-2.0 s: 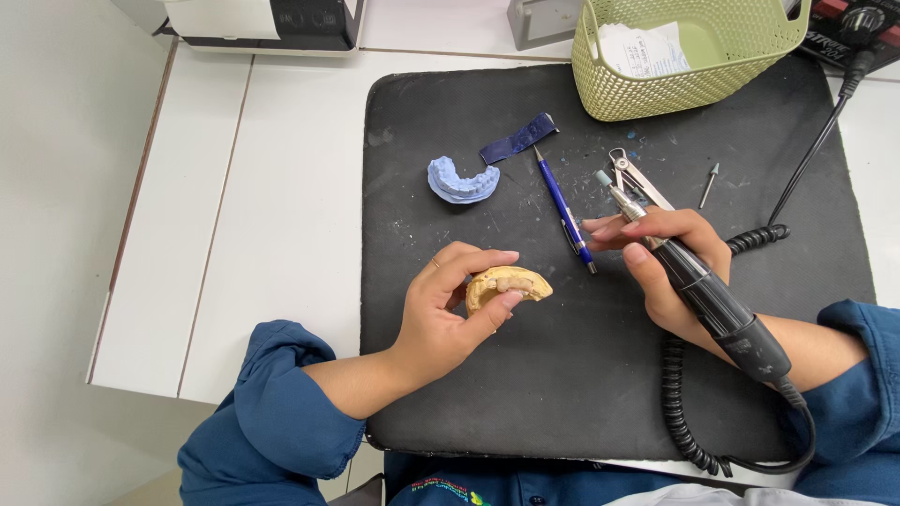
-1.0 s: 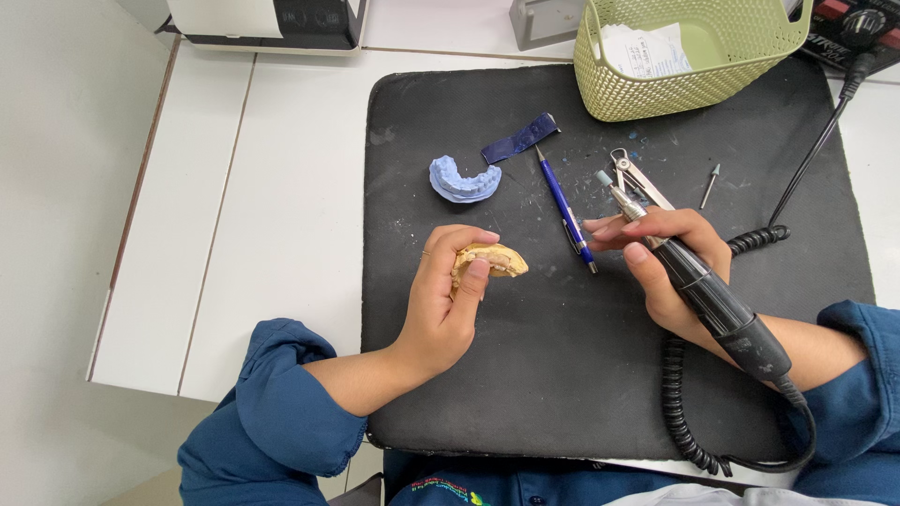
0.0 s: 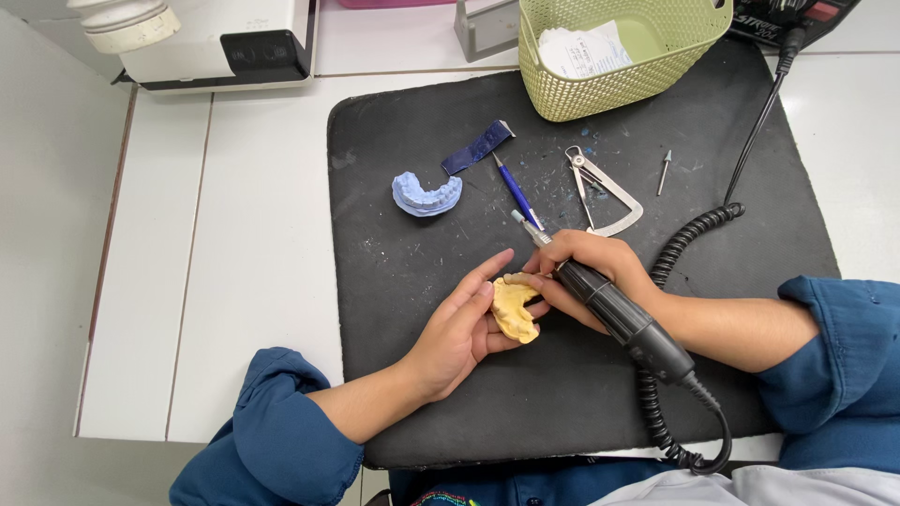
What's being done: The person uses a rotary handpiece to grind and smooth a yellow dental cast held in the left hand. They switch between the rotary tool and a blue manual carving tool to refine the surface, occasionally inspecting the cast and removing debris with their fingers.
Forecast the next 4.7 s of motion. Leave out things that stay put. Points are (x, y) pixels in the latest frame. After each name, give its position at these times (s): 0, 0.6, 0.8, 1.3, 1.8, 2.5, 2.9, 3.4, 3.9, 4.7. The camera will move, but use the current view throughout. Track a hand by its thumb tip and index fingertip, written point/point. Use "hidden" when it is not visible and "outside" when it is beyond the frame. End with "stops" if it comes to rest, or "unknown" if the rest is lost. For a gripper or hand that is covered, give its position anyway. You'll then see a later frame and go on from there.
yellow dental cast: (513, 308) (515, 310) (516, 310) (518, 315) (516, 321) (513, 357) (510, 356) (514, 347) (516, 347) (494, 309)
black rotary handpiece: (615, 309) (620, 306) (623, 306) (623, 312) (618, 333) (636, 332) (633, 331) (631, 331) (577, 332) (533, 322)
small beige dental bridge: (522, 280) (520, 282) (520, 281) (522, 285) (525, 294) hidden hidden hidden hidden (497, 296)
cylindrical-tip grinding bur: (519, 218) (517, 220) (517, 218) (518, 222) (525, 233) (557, 227) (554, 230) (551, 232) (518, 223) (519, 216)
left hand: (487, 282)/(511, 256) (486, 284)/(512, 276) (487, 285)/(511, 277) (491, 292)/(516, 273) (501, 294)/(533, 283) (516, 380)/(506, 350) (513, 380)/(501, 350) (517, 371)/(509, 346) (515, 367)/(509, 346) (508, 314)/(513, 274)
right hand: (536, 287)/(543, 271) (540, 282)/(543, 271) (540, 284)/(544, 272) (543, 292)/(546, 277) (540, 315)/(552, 293) (554, 318)/(582, 290) (553, 316)/(578, 288) (553, 316)/(573, 290) (541, 301)/(524, 279) (525, 314)/(511, 295)

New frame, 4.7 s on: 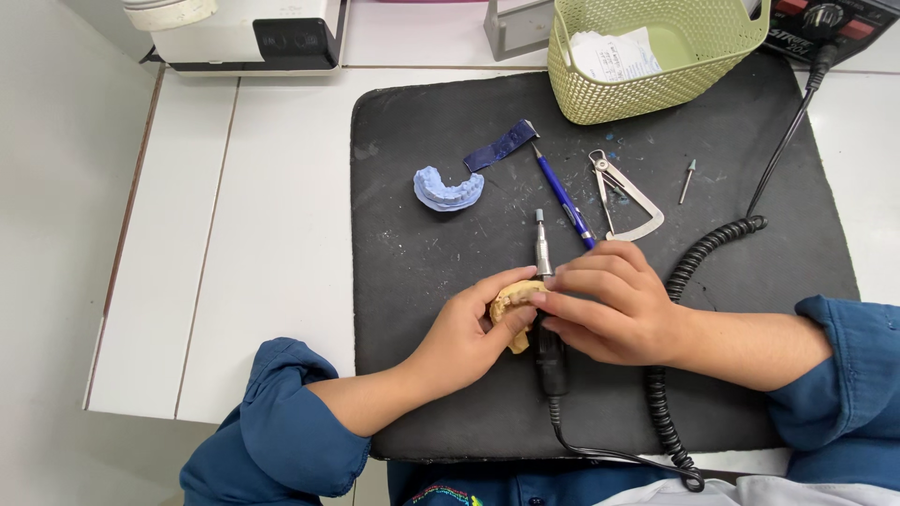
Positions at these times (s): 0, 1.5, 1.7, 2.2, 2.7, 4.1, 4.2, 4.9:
yellow dental cast: (515, 309) (538, 322) (541, 318) (505, 280) (504, 276) (495, 269) (495, 269) (496, 279)
small beige dental bridge: (520, 297) (542, 287) (552, 278) (579, 289) (578, 301) (561, 269) stops
left hand: (529, 315)/(535, 276) (531, 305)/(551, 278) (529, 301)/(552, 277) (497, 267)/(512, 249) (488, 264)/(500, 238) (485, 279)/(468, 251) (486, 280)/(470, 250) (481, 265)/(507, 253)
right hand: (548, 316)/(538, 296) (556, 304)/(554, 286) (568, 289)/(567, 272) (608, 292)/(581, 286) (606, 311)/(585, 302) (574, 278)/(579, 270) (575, 279)/(580, 272) (591, 227)/(568, 195)

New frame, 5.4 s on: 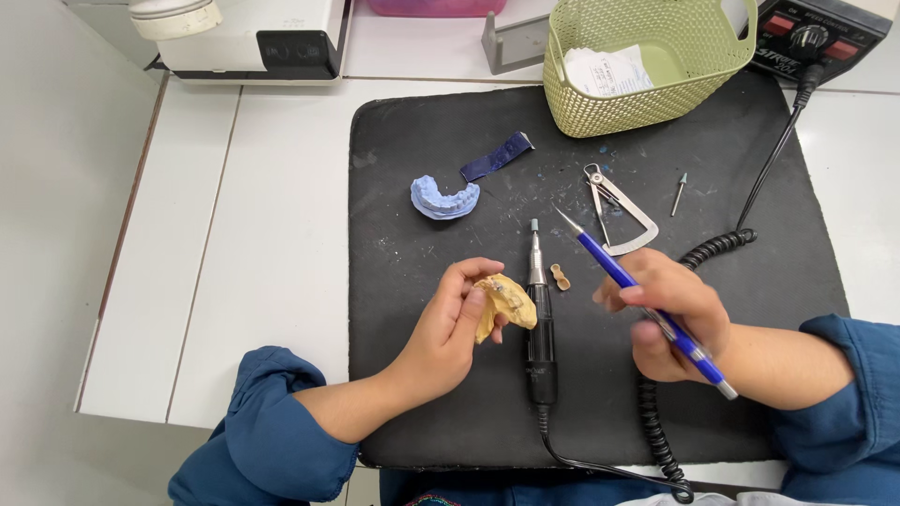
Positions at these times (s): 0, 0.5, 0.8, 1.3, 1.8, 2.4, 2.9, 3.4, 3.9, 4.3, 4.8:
yellow dental cast: (503, 302) (512, 309) (514, 309) (516, 309) (516, 310) (515, 312) (490, 285) stops
blue pen-shaped carving tool: (647, 304) (627, 356) (616, 363) (614, 364) (612, 367) (631, 362) (601, 282) stops
blue and red articulating paper strip: (496, 157) (496, 157) (496, 157) (496, 157) (496, 157) (496, 157) (496, 157) (481, 172) (497, 173) (498, 158) (489, 261)
left hand: (483, 292)/(504, 269) (500, 301)/(523, 287) (501, 302)/(523, 289) (502, 305)/(521, 288) (501, 305)/(520, 288) (500, 305)/(521, 290) (474, 275)/(498, 258) (477, 275)/(497, 267) (476, 272)/(497, 266) (476, 270)/(498, 265) (472, 269)/(490, 267)
right hand: (634, 331)/(627, 287) (571, 336)/(578, 322) (560, 339)/(561, 327) (556, 338)/(560, 327) (556, 338)/(563, 330) (572, 325)/(576, 314) (565, 207)/(534, 184) (494, 181)/(488, 159) (496, 188)/(500, 160) (508, 160)/(514, 152) (497, 269)/(497, 258)

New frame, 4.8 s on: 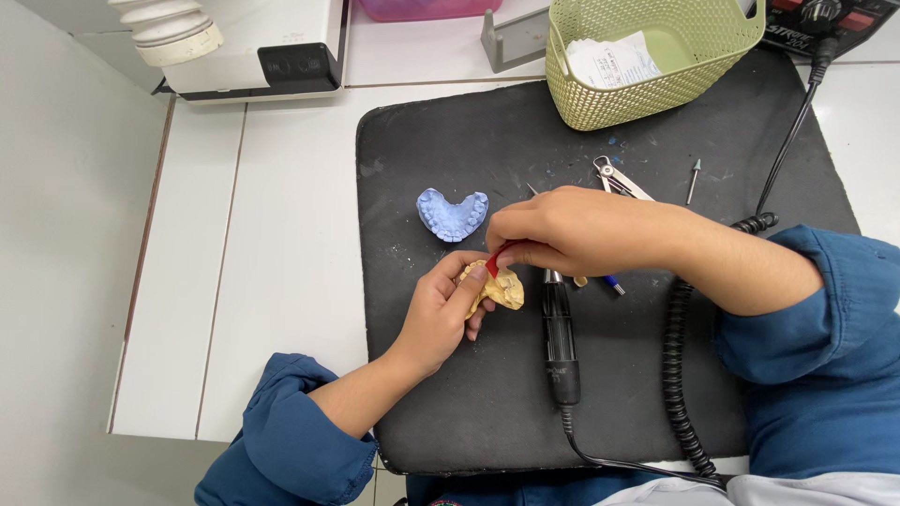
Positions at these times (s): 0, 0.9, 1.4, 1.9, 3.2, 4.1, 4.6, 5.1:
blue and red articulating paper strip: (498, 259) (503, 258) (504, 258) (504, 258) (509, 259) (558, 158) stops
left hand: (481, 268)/(499, 265) (482, 266)/(499, 270) (481, 267)/(498, 271) (484, 269)/(501, 271) (485, 271)/(497, 272) (498, 283)/(500, 272) (499, 285)/(499, 273) (499, 293)/(496, 270)
right hand: (506, 268)/(505, 257) (510, 276)/(511, 255) (508, 277)/(518, 257) (516, 266)/(529, 251) (507, 276)/(528, 259) (608, 270)/(558, 242) (626, 268)/(601, 215) (560, 323)/(536, 276)

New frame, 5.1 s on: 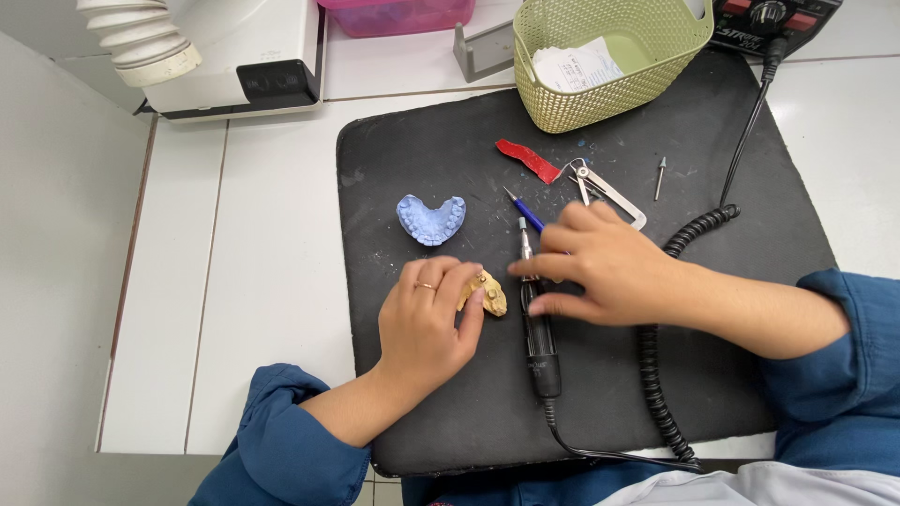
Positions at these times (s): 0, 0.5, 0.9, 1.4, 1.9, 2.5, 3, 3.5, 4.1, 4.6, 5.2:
black rotary handpiece: (537, 320) (522, 283) (539, 312) (570, 326) (522, 301) (532, 315) (513, 309) (524, 312) (531, 321) stops
cylindrical-tip grinding bur: (522, 225) (508, 184) (560, 207) (642, 255) (553, 199) (653, 126) (555, 186) stops
conical-tip grinding bur: (660, 177) (660, 177) (660, 177) (660, 177) (660, 177) (660, 177) (660, 177) (667, 178) (612, 213) (598, 211) (571, 199)
left hand: (478, 290)/(473, 268) (556, 395)/(497, 363) (546, 400)/(554, 373) (564, 367)/(539, 346) (542, 338)/(535, 343) (546, 354)/(532, 369) (534, 337)/(526, 355) (542, 347)/(532, 361) (547, 363)/(534, 371) (547, 366)/(533, 374) (543, 359)/(536, 369)
right hand: (539, 316)/(514, 273) (526, 323)/(519, 293) (542, 323)/(496, 256) (542, 293)/(556, 334) (527, 298)/(499, 256) (659, 105)/(605, 127) (642, 150)/(661, 133) (659, 167)/(651, 151) (627, 199)/(613, 178) (617, 192)/(605, 170) (592, 190)/(561, 167)

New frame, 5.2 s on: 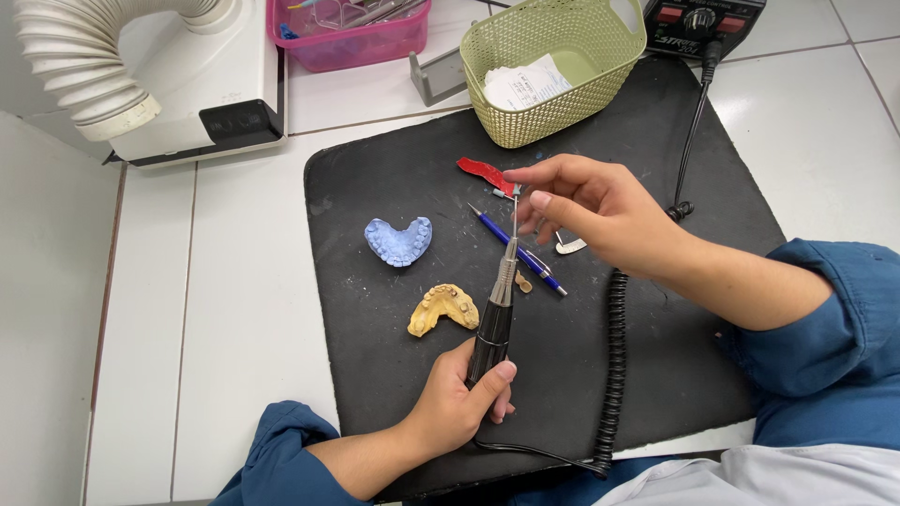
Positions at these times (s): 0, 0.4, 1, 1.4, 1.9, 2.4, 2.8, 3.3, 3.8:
black rotary handpiece: (494, 329) (493, 323) (489, 316) (540, 375) (494, 345) (573, 305) (598, 259) (604, 247) (603, 255)
conical-tip grinding bur: (516, 209) (511, 205) (499, 213) (579, 266) (488, 229) (494, 198) (490, 181) (509, 173) (499, 174)
left hand: (512, 366)/(508, 377) (509, 361)/(505, 373) (510, 358)/(508, 364) (518, 404)/(542, 452) (480, 375)/(523, 399) (491, 367)/(488, 349) (476, 313)/(476, 282) (524, 317)/(510, 272) (520, 295)/(505, 266)
right hand: (537, 199)/(508, 179) (539, 196)/(514, 174) (505, 322)/(454, 272) (536, 419)/(471, 389) (523, 339)/(482, 310) (512, 268)/(529, 234) (531, 214)/(528, 199) (538, 199)/(534, 187) (531, 211)/(526, 195)

